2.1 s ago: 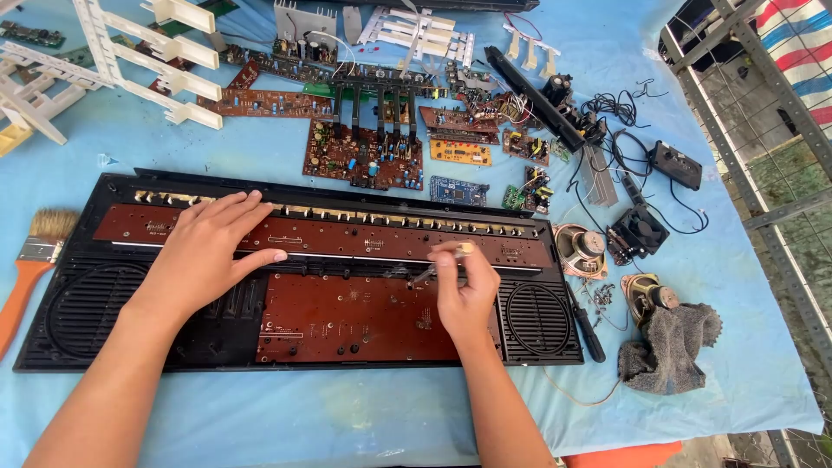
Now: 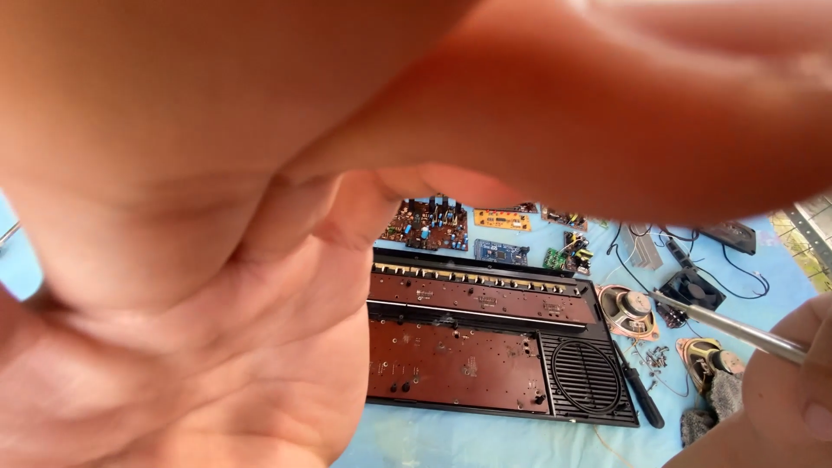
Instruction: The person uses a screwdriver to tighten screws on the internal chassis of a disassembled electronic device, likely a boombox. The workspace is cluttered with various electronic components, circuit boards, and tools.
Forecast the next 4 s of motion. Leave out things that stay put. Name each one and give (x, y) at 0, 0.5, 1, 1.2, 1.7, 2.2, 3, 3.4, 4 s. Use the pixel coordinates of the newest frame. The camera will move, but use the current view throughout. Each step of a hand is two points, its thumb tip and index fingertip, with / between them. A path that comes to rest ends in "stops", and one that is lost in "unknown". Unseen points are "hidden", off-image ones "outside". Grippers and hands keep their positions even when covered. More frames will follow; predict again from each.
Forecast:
clear-handled tester screwdriver with brass cap: hidden (583, 273) (496, 287) (496, 291) (478, 304) (464, 299) (438, 302) (430, 301) (440, 303)

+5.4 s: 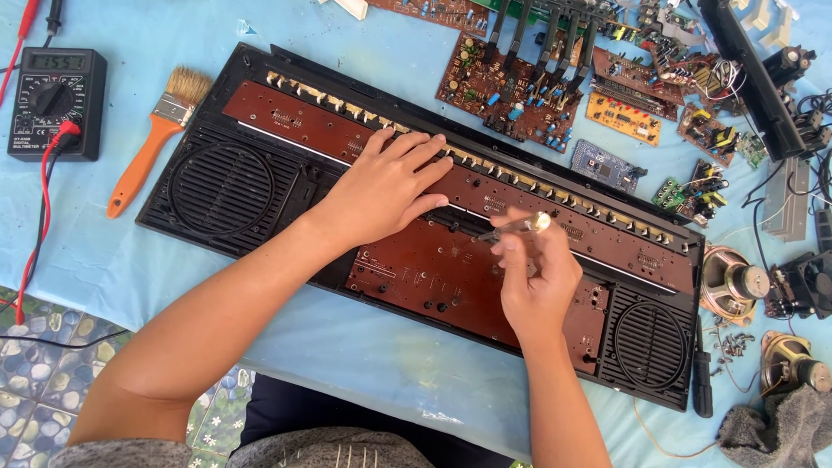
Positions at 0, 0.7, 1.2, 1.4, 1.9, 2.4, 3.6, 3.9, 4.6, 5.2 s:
right hand: (506, 233)/(516, 224) (494, 238)/(513, 236) (504, 232)/(510, 224) (505, 233)/(507, 219) (507, 231)/(504, 216) (495, 235)/(508, 236) (490, 239)/(505, 233) (495, 235)/(496, 228) (502, 245)/(516, 228) (505, 240)/(505, 228)

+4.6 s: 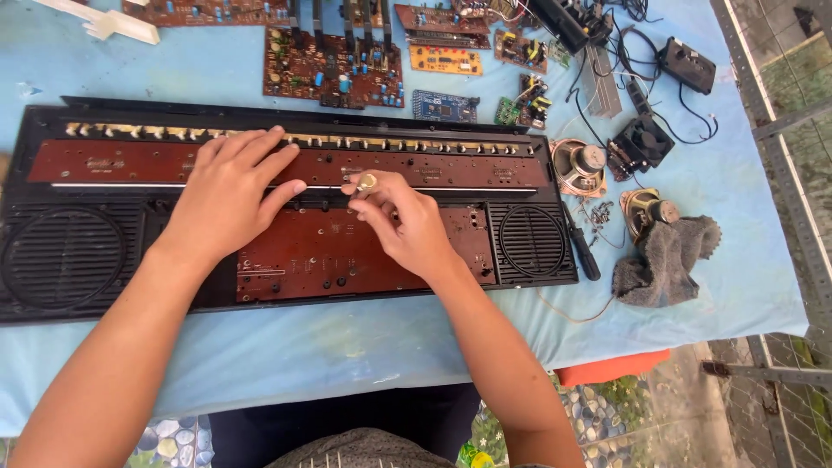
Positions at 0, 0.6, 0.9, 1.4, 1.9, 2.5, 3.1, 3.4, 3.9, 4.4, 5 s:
clear-handled tester screwdriver with brass cap: (359, 191) (357, 191) (360, 201) (354, 195) (356, 201) (357, 206) (357, 203) (357, 203) (356, 205) (356, 204) (330, 239)
left hand: (300, 186)/(295, 154) (299, 185)/(294, 154) (299, 185)/(293, 153) (296, 182)/(291, 151) (297, 181)/(289, 150) (297, 183)/(289, 150) (268, 276)/(272, 160) (267, 275)/(276, 158) (251, 273)/(270, 162) (247, 276)/(268, 164) (277, 205)/(268, 167)
right hand: (355, 202)/(358, 182) (354, 197)/(348, 186) (345, 204)/(366, 203) (351, 198)/(348, 197) (352, 204)/(359, 194) (346, 209)/(357, 199) (350, 204)/(349, 196) (350, 204)/(350, 196) (348, 205)/(350, 197) (348, 205)/(350, 196) (322, 241)/(325, 240)

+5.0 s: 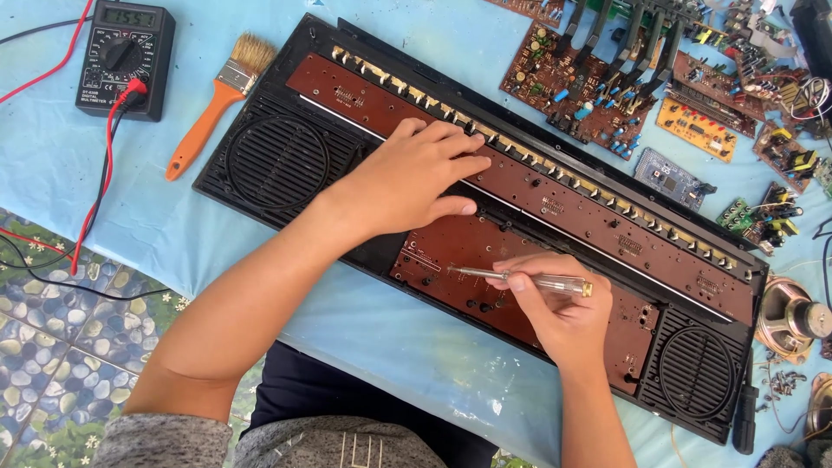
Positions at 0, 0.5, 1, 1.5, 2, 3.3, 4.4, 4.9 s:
clear-handled tester screwdriver with brass cap: (523, 279) (507, 290) (479, 286) (492, 289) (484, 286) (485, 286) (480, 288) (477, 287)
left hand: (474, 211)/(480, 168) (480, 190)/(484, 168) stops
right hand: (513, 277)/(516, 278) (490, 288)/(498, 282) (461, 288)/(471, 280) (478, 288)/(484, 284) (467, 287)/(477, 283) (469, 282)/(478, 283) (464, 283)/(473, 287) (463, 284)/(472, 288)

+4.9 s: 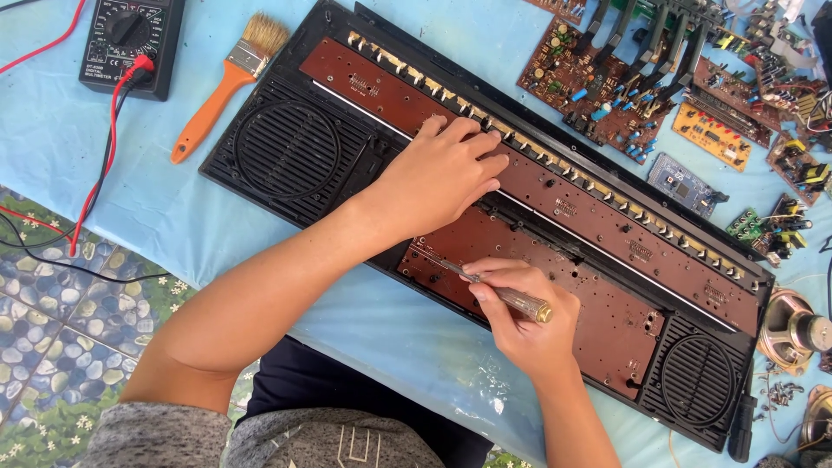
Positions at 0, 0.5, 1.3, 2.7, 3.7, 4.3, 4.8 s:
clear-handled tester screwdriver with brass cap: (489, 287) (499, 297) (485, 288) (497, 288) (505, 287) (482, 285) (469, 283)
right hand: (475, 284)/(483, 288) (484, 291)/(490, 297) (470, 287)/(479, 284) (483, 283)/(485, 287) (488, 281)/(490, 286) (462, 285)/(468, 279) (448, 283)/(450, 273)

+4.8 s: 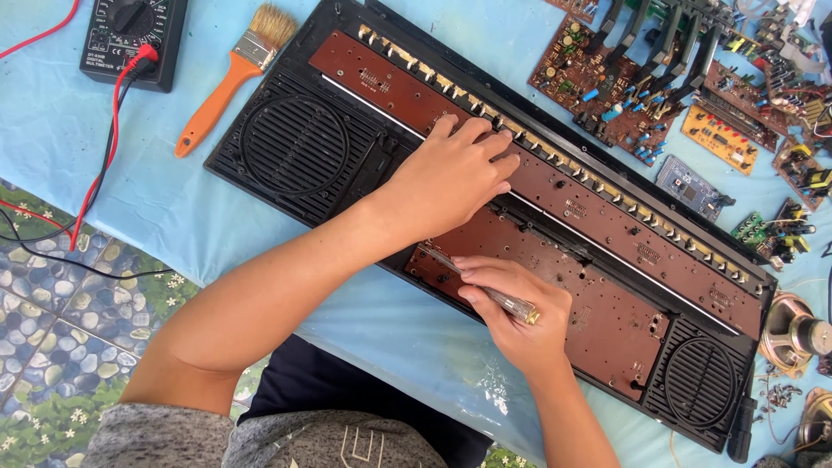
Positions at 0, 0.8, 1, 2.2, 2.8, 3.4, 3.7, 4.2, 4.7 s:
clear-handled tester screwdriver with brass cap: (482, 286) (505, 292) (513, 293) (505, 294) (492, 291) (490, 286) (503, 285) (504, 289) (526, 289)
right hand: (461, 285)/(462, 276) (490, 288)/(491, 286) (498, 287)/(497, 289) (482, 291)/(485, 284) (465, 294)/(470, 282) (467, 288)/(470, 276) (481, 287)/(484, 278) (481, 289)/(485, 280) (514, 281)/(505, 278)

